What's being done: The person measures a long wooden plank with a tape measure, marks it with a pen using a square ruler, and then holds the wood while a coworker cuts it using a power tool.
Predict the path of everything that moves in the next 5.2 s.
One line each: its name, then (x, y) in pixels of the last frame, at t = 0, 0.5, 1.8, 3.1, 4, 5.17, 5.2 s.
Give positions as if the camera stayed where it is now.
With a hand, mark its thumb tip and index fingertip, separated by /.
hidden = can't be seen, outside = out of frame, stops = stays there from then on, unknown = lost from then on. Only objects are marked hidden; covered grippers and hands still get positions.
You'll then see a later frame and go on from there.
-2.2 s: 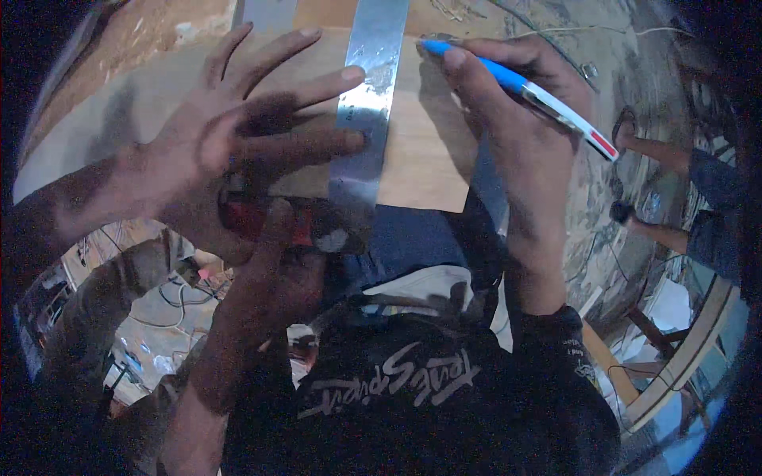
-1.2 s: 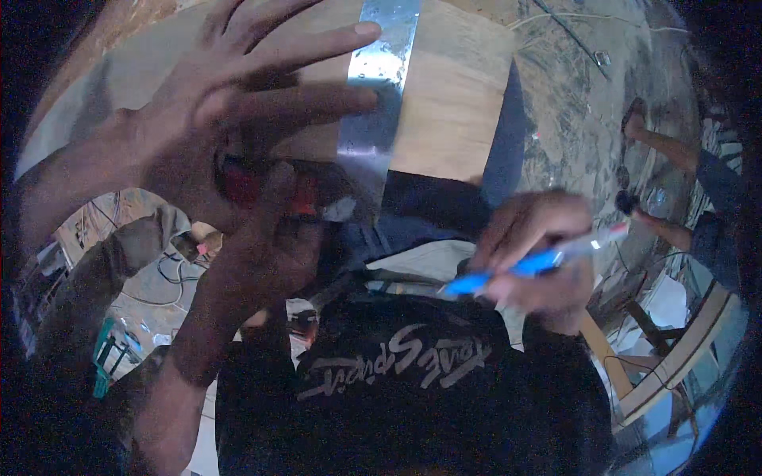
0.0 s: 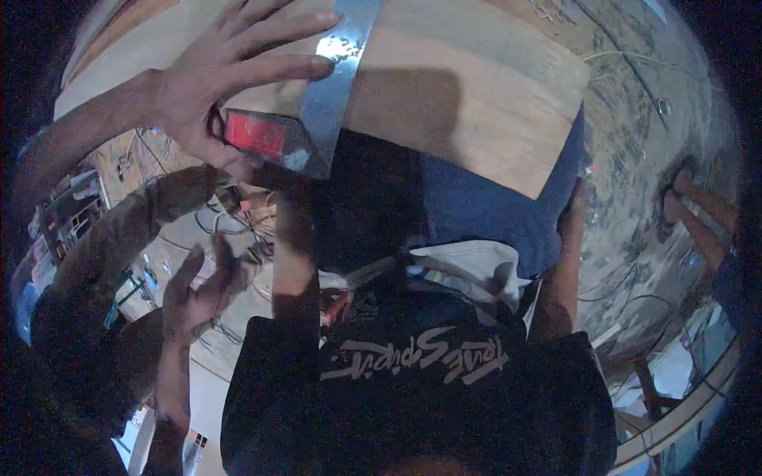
left hand: (282, 135)/(337, 56) (363, 171)/(309, 133) (464, 411)/(460, 399) (442, 408)/(450, 403) (483, 370)/(477, 359) (451, 406)/(449, 385) (447, 404)/(444, 384)
right hand: (578, 173)/(570, 173) (461, 69)/(490, 10) (649, 202)/(648, 191) (641, 296)/(638, 290) (688, 317)/(697, 300) (669, 262)/(664, 252) (663, 271)/(657, 261)

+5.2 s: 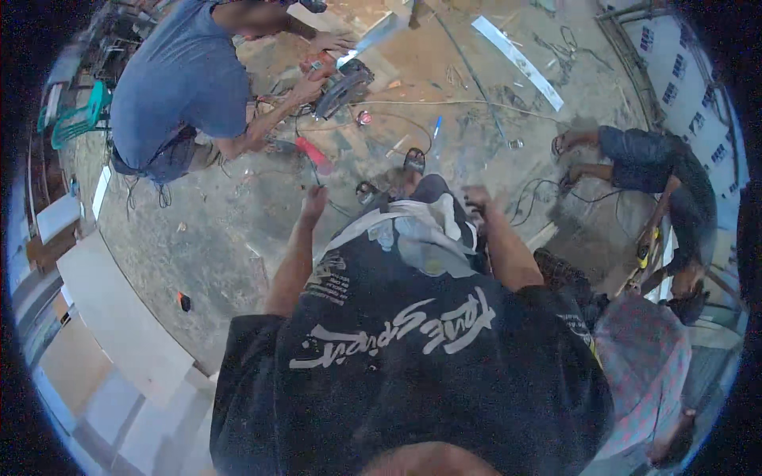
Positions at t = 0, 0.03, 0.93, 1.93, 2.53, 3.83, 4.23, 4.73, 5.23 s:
left hand: (322, 186)/(324, 180) (320, 187)/(321, 183) (323, 197)/(324, 195) (331, 205)/(329, 206) (329, 201)/(330, 203) (328, 199)/(330, 198) (330, 205)/(333, 195) (330, 193)/(332, 195) (334, 197)/(333, 199)
right hand: (467, 186)/(463, 181) (461, 189)/(458, 184) (457, 183)/(453, 185) (455, 194)/(453, 190) (457, 192)/(453, 192) (453, 198)/(455, 193) stops

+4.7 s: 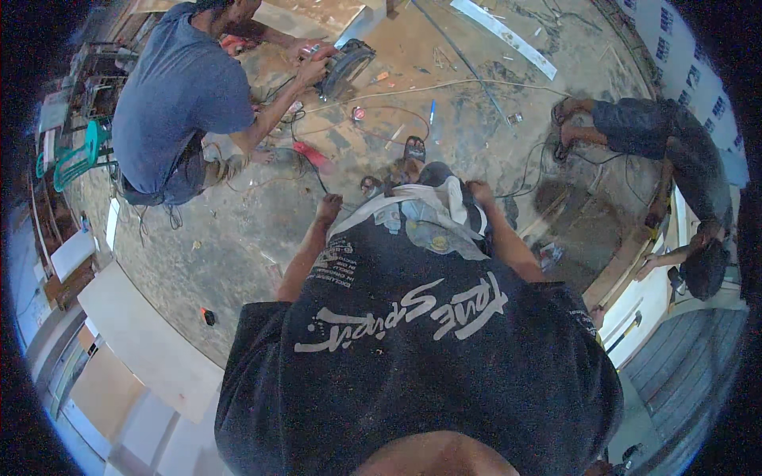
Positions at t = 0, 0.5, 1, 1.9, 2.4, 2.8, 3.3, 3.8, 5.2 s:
left hand: (338, 189)/(341, 191) (343, 193)/(342, 194) (337, 203)/(341, 192) (345, 196)/(344, 196) (344, 193)/(342, 194) (343, 191)/(343, 195) (343, 190)/(343, 192) (344, 193)/(341, 194) (373, 131)/(362, 128)
right hand: (465, 182)/(467, 183) (463, 184)/(465, 181) (461, 181)/(465, 183) (463, 187)/(461, 179) (463, 184)/(464, 182) (462, 181)/(464, 182) (462, 183)/(464, 182) (462, 186)/(463, 183) (418, 175)/(440, 171)

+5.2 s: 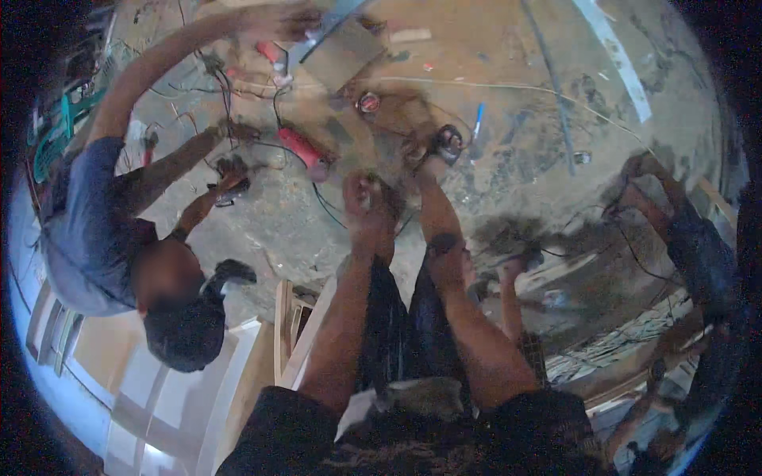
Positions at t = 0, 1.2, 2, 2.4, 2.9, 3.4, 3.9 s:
left hand: (376, 182)/(361, 169) (338, 95)/(325, 93) (415, 146)/(403, 134) (417, 152)/(408, 140) (409, 157)/(404, 152) (349, 241)/(344, 230) (291, 275)/(291, 270)
right hand: (429, 247)/(462, 240) (431, 251)/(467, 239) (433, 251)/(467, 240) (427, 255)/(459, 247) (427, 257)/(457, 249) (429, 205)/(453, 210) (458, 239)/(462, 233)

